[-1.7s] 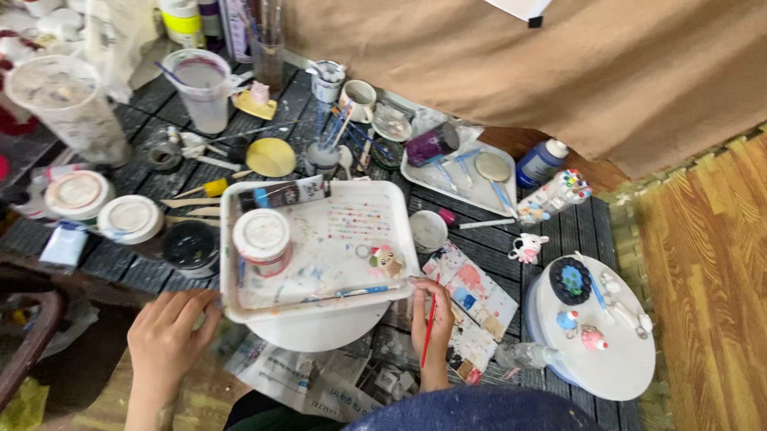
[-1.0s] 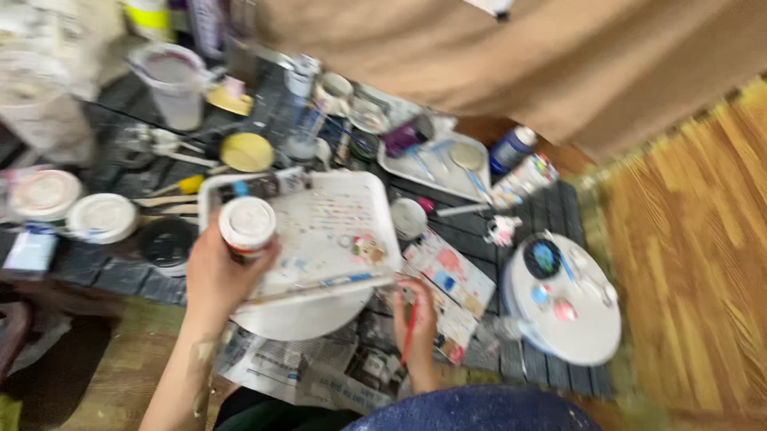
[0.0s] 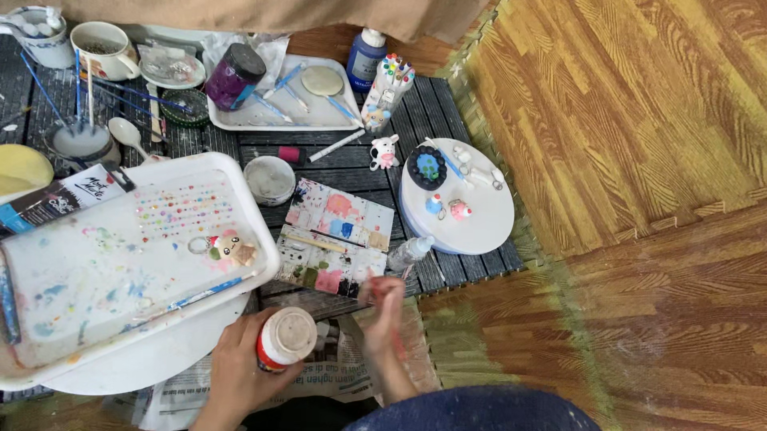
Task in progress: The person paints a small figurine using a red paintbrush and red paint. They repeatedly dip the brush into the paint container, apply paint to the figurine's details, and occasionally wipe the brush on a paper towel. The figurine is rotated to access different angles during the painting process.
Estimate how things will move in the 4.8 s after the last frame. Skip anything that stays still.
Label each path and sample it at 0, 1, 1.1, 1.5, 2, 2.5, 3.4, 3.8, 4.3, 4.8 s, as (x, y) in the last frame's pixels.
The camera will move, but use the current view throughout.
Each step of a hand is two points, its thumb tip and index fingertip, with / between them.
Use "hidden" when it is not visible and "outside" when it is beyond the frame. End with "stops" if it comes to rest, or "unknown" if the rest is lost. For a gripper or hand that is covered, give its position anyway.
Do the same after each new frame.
red paint jar: (279, 347) (270, 341) (271, 340) (272, 339) (217, 355) (214, 343) (228, 337) (246, 338) (318, 308) (289, 368)
white jar lid with red inside: (290, 333) (273, 333) (273, 334) (274, 331) (200, 352) (198, 337) (221, 330) (243, 331) (329, 297) (321, 324)
red paintbrush: (386, 317) (377, 286) (376, 286) (378, 283) (388, 279) (366, 233) (348, 226) (355, 239) (351, 294) (333, 291)
left hand: (299, 363)/(275, 310) (294, 342)/(265, 305) (293, 341)/(266, 304) (295, 339)/(265, 303) (256, 363)/(225, 319) (250, 344)/(216, 306) (264, 329)/(224, 296) (274, 333)/(239, 300) (322, 327)/(309, 275) (299, 361)/(326, 327)
right hand: (391, 289)/(375, 286) (361, 280)/(358, 282) (360, 281)/(358, 282) (369, 278)/(363, 279) (381, 271)/(374, 274) (357, 225)/(349, 226) (335, 223)/(336, 221) (340, 232)/(338, 226) (321, 301)/(342, 288) (334, 337)/(336, 300)

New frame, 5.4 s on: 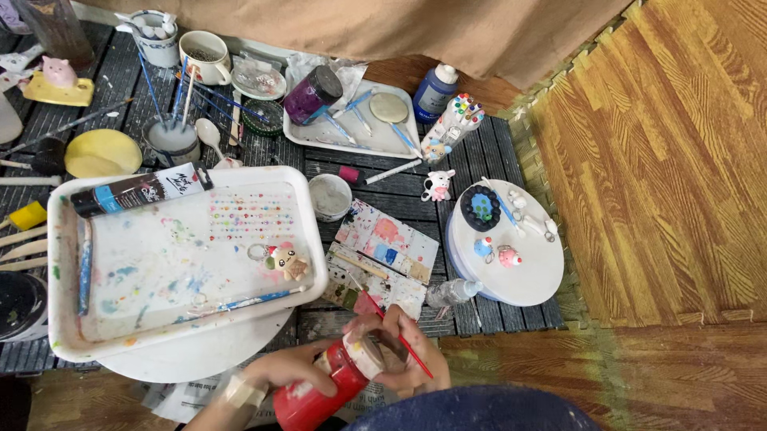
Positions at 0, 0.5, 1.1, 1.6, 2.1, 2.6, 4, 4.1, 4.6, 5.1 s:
red paint jar: (321, 388) (330, 370) (234, 407) (114, 408) (154, 371) (147, 374) (153, 371) (153, 372) (149, 360) (218, 354)
white jar lid with red inside: (364, 353) (366, 327) (287, 261) (187, 291) stops
red paintbrush: (393, 329) (390, 309) (314, 258) (273, 246) (256, 387) (220, 388) (238, 367) (227, 377) (258, 334) (411, 291)
left hand: (336, 389)/(359, 354) (344, 366)/(356, 339) outside/(249, 350) (153, 387)/(87, 371) (180, 350)/(122, 340) (176, 353)/(114, 344) (178, 354)/(124, 341) (174, 355)/(123, 341) (176, 350)/(115, 328) (244, 364)/(198, 319)
right hand: (377, 375)/(392, 335) (360, 346)/(379, 312) (261, 297)/(294, 252) (271, 275)/(260, 253) (229, 385)/(243, 379) (181, 387)/(185, 378) (201, 373)/(210, 360) (183, 381)/(189, 369) (257, 330)/(262, 329) (408, 287)/(408, 289)

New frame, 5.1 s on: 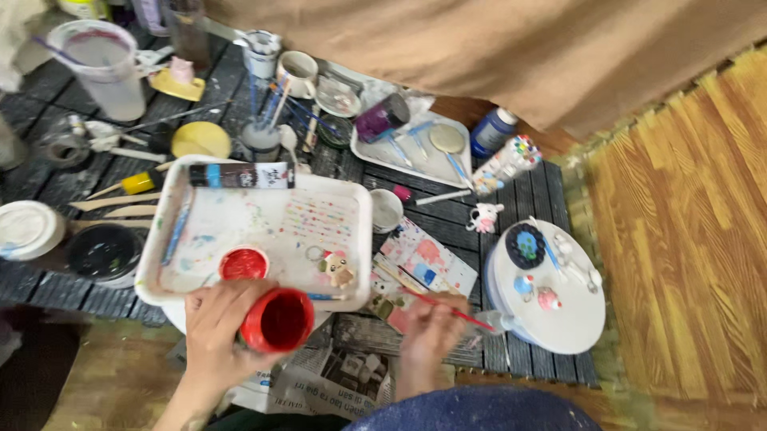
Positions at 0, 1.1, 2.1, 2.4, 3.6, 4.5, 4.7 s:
red paint jar: (276, 321) (305, 339) stops
red paintbrush: (446, 308) (437, 282) (436, 278) stops
left hand: (292, 337)/(269, 285) (330, 362)/(321, 309) stops
right hand: (444, 303)/(443, 305) (430, 276)/(431, 278) (428, 276)/(430, 270) stops

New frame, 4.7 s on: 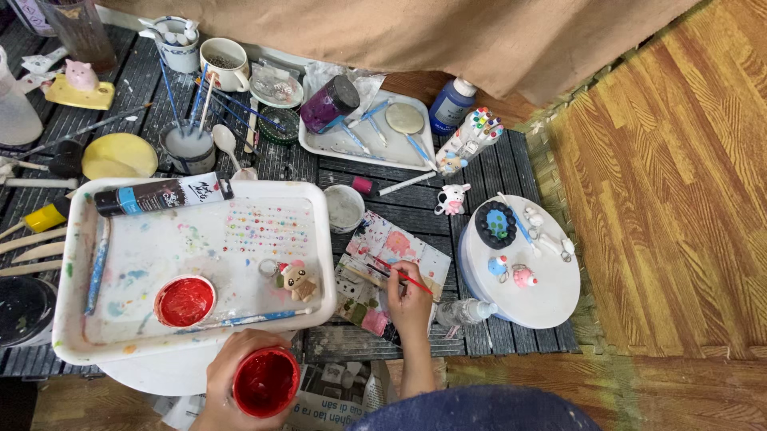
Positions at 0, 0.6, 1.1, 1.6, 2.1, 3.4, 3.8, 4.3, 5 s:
red paint jar: (266, 382) (265, 383) (265, 383) (265, 384) (264, 384) (237, 325) stops
red paintbrush: (401, 274) (402, 269) (404, 268) (402, 267) (411, 261) (397, 257) (400, 258) (396, 280) (400, 281)
left hand: (298, 396)/(280, 344) (297, 397)/(280, 346) (298, 397)/(279, 345) (296, 396)/(277, 346) (299, 395)/(278, 347) (277, 327)/(229, 289) stops

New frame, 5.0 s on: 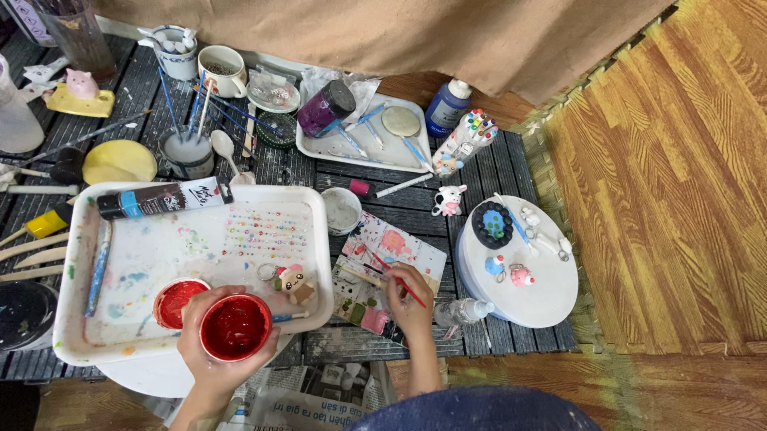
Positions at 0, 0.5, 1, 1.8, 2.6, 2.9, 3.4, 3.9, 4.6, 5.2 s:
red paint jar: (235, 328) (236, 327) (234, 328) (236, 328) (235, 329) (235, 329) (236, 327) (235, 313) (241, 322) (240, 325)
red paintbrush: (398, 279) (400, 271) (400, 268) (400, 269) (402, 268) (399, 266) (397, 267) (399, 267) (406, 261) (406, 262)
right hand: (392, 278)/(389, 273) (393, 270)/(392, 264) (394, 267)/(392, 262) (392, 265)/(391, 261) (395, 267)/(393, 262) (393, 265)/(392, 260) (388, 265)/(388, 261) (393, 265)/(393, 260) (404, 260)/(401, 259) (401, 260)/(400, 257)

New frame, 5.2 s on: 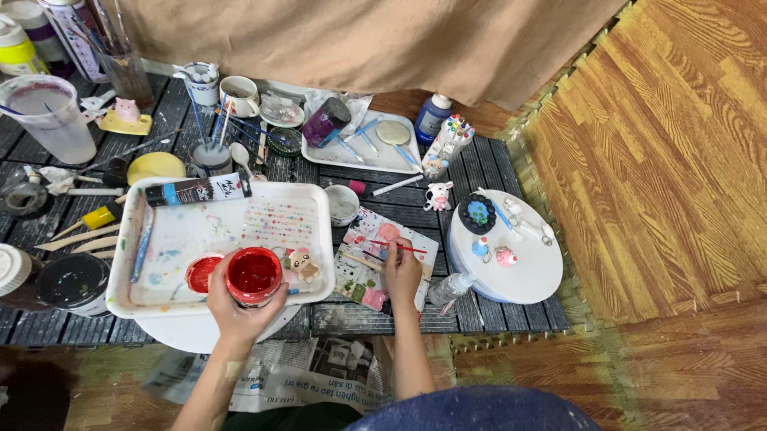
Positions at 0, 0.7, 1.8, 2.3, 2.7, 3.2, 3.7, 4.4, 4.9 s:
red paintbrush: (397, 245) (392, 253) (397, 244) (388, 261) (392, 255) (391, 251) (392, 253) (397, 243) (400, 246)
right hand: (392, 243)/(392, 242) (387, 251)/(386, 248) (392, 241)/(392, 240) (381, 260)/(379, 254) (384, 253)/(383, 248) (385, 251)/(384, 247) (382, 251)/(381, 248) (390, 240)/(389, 241) (394, 246)/(394, 243)

